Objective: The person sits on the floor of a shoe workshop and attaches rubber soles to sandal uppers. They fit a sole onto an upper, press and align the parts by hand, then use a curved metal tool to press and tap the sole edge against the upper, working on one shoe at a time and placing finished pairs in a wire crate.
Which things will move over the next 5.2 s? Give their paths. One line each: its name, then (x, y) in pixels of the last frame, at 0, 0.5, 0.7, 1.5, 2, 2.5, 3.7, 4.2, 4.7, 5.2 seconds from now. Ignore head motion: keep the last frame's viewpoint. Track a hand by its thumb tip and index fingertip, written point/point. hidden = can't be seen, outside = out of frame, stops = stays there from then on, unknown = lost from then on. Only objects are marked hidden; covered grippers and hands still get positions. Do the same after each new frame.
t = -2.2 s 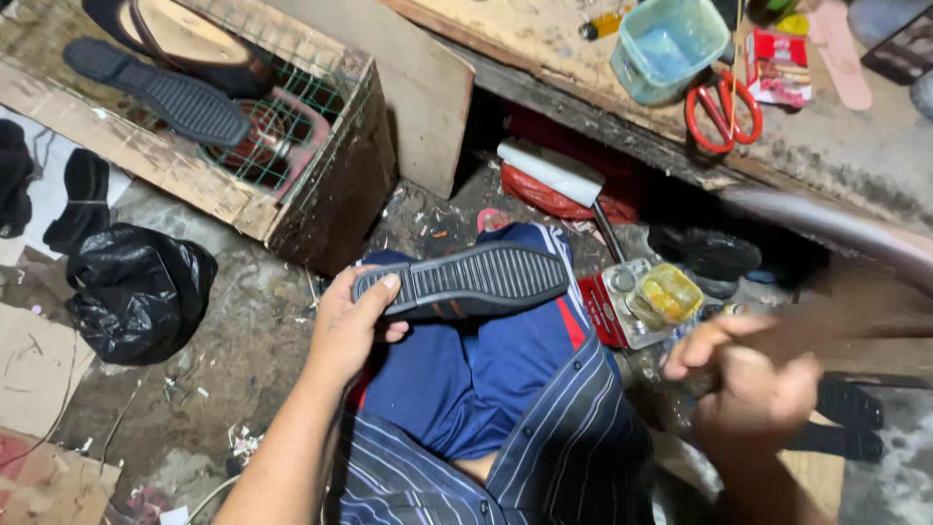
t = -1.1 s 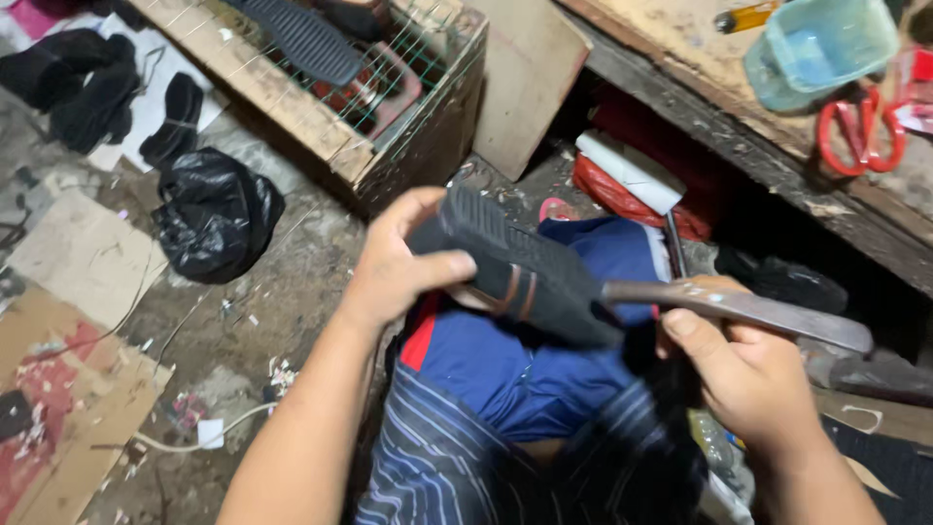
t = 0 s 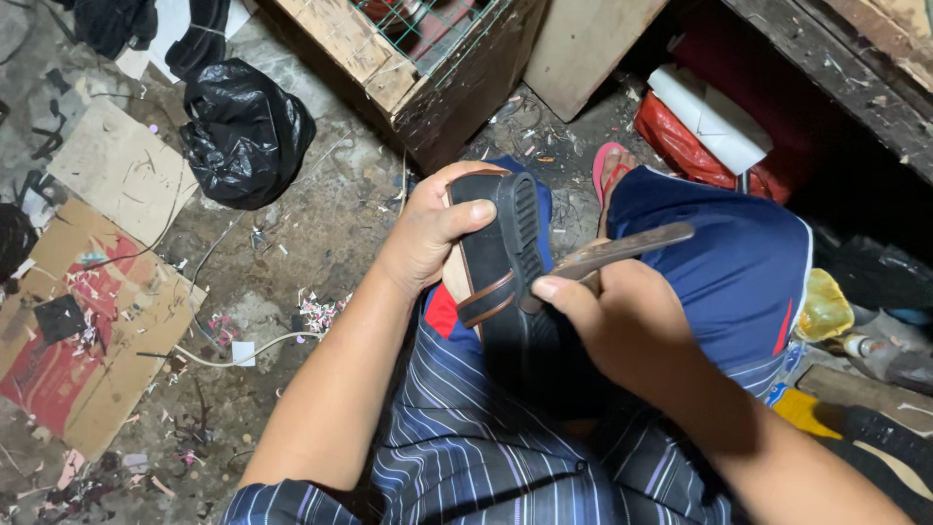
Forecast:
black shoe with brown-trimmed strap: (504, 280) (509, 281) (509, 286) (515, 284) (529, 272) (538, 228) (499, 274) (502, 208) (490, 189) (511, 197)
cobbler's hammer with curved metal head: (605, 255) (630, 258) (625, 239) (662, 267) (668, 230) (736, 255) (643, 346) (643, 306) (625, 269) (635, 235)
left hand: (488, 210)/(504, 175) (505, 226)/(522, 187) (517, 221)/(525, 188) (528, 210)/(534, 183) (546, 227)/(549, 195) (561, 291)/(552, 183) (471, 299)/(490, 255) (515, 260)/(487, 206) (507, 245)/(472, 199) (515, 261)/(479, 202)
right hand: (551, 288)/(559, 290) (582, 271)/(589, 276) (557, 271)/(577, 266) (610, 270)/(619, 276) (607, 224)/(617, 242) (677, 268)/(675, 283) (565, 361)/(591, 356) (579, 306)/(602, 318) (557, 277)/(584, 285) (576, 248)/(593, 261)

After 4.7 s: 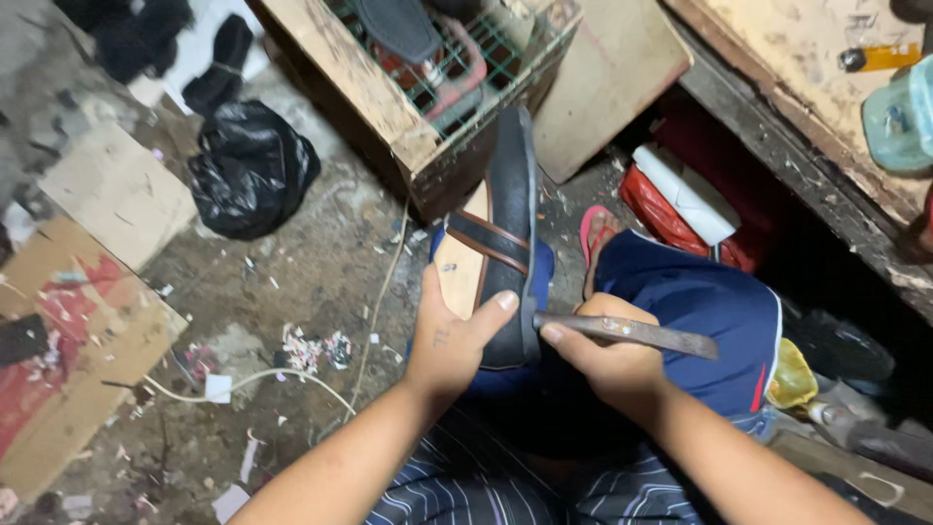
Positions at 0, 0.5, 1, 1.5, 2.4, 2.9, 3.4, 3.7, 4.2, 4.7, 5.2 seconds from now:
black shoe with brown-trimmed strap: (500, 248) (519, 257) (519, 259) (503, 242) (518, 347) (523, 341) (519, 344) (518, 345) (497, 343) (504, 332) (515, 340)
cobbler's hammer with curved metal head: (620, 330) (629, 299) (617, 293) (616, 327) (630, 374) (599, 333) (618, 355) (634, 340) (603, 384) (604, 342) (620, 329)
left hand: (514, 301)/(482, 255) (521, 316)/(487, 258) (517, 314)/(478, 253) (511, 294)/(476, 250) (486, 227)/(539, 250) (505, 240)/(548, 261) (501, 237)/(544, 257) (526, 233)/(552, 248) (486, 234)/(507, 241) (494, 228)/(524, 260) (515, 232)/(531, 261)
right hand: (556, 333)/(581, 342) (574, 307)/(589, 320) (557, 309)/(579, 320) (550, 321)/(569, 332) (585, 391)/(593, 377) (534, 384)/(554, 372) (547, 370)/(573, 363) (564, 365)/(587, 357) (538, 401)/(560, 400) (542, 357)/(558, 353) (551, 336)/(578, 341)

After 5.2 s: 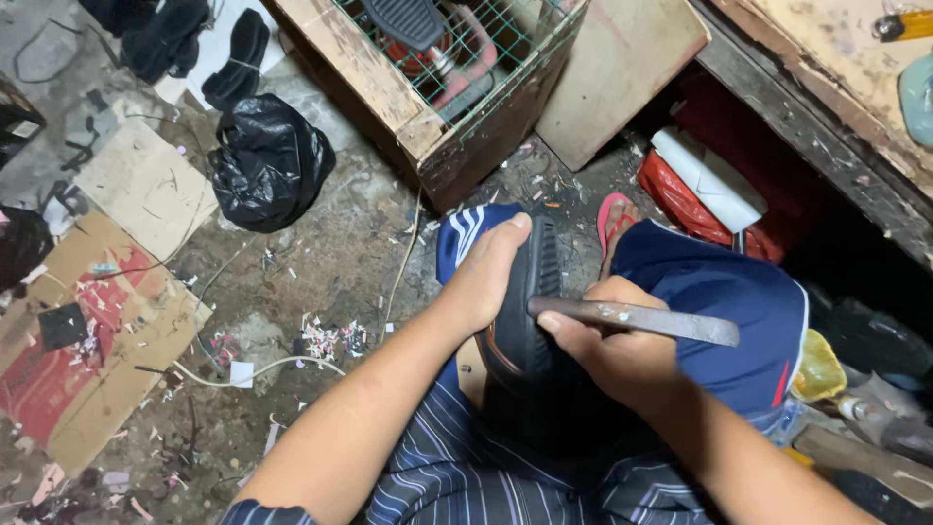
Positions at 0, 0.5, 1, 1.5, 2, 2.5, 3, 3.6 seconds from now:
black shoe with brown-trimmed strap: (522, 328) (528, 330) (526, 332) (591, 293) (571, 326) (462, 364) (510, 268) (513, 259)
cobbler's hammer with curved metal head: (627, 316) (684, 261) (646, 225) (707, 299) (739, 342) (559, 419) (635, 402) (626, 376)
left hand: (521, 218)/(539, 248) (523, 209)/(548, 248) (528, 213)/(553, 238) (626, 369)/(603, 207) (601, 365)/(579, 267) (419, 334)/(484, 328) (510, 261)/(532, 260) (517, 282)/(511, 251)
right hand: (556, 323)/(584, 329) (574, 284)/(590, 286) (572, 246)/(598, 256) (679, 315)/(673, 322) (644, 344)/(679, 347) (496, 428)/(525, 413) (559, 405)/(587, 410) (556, 381)/(586, 391)

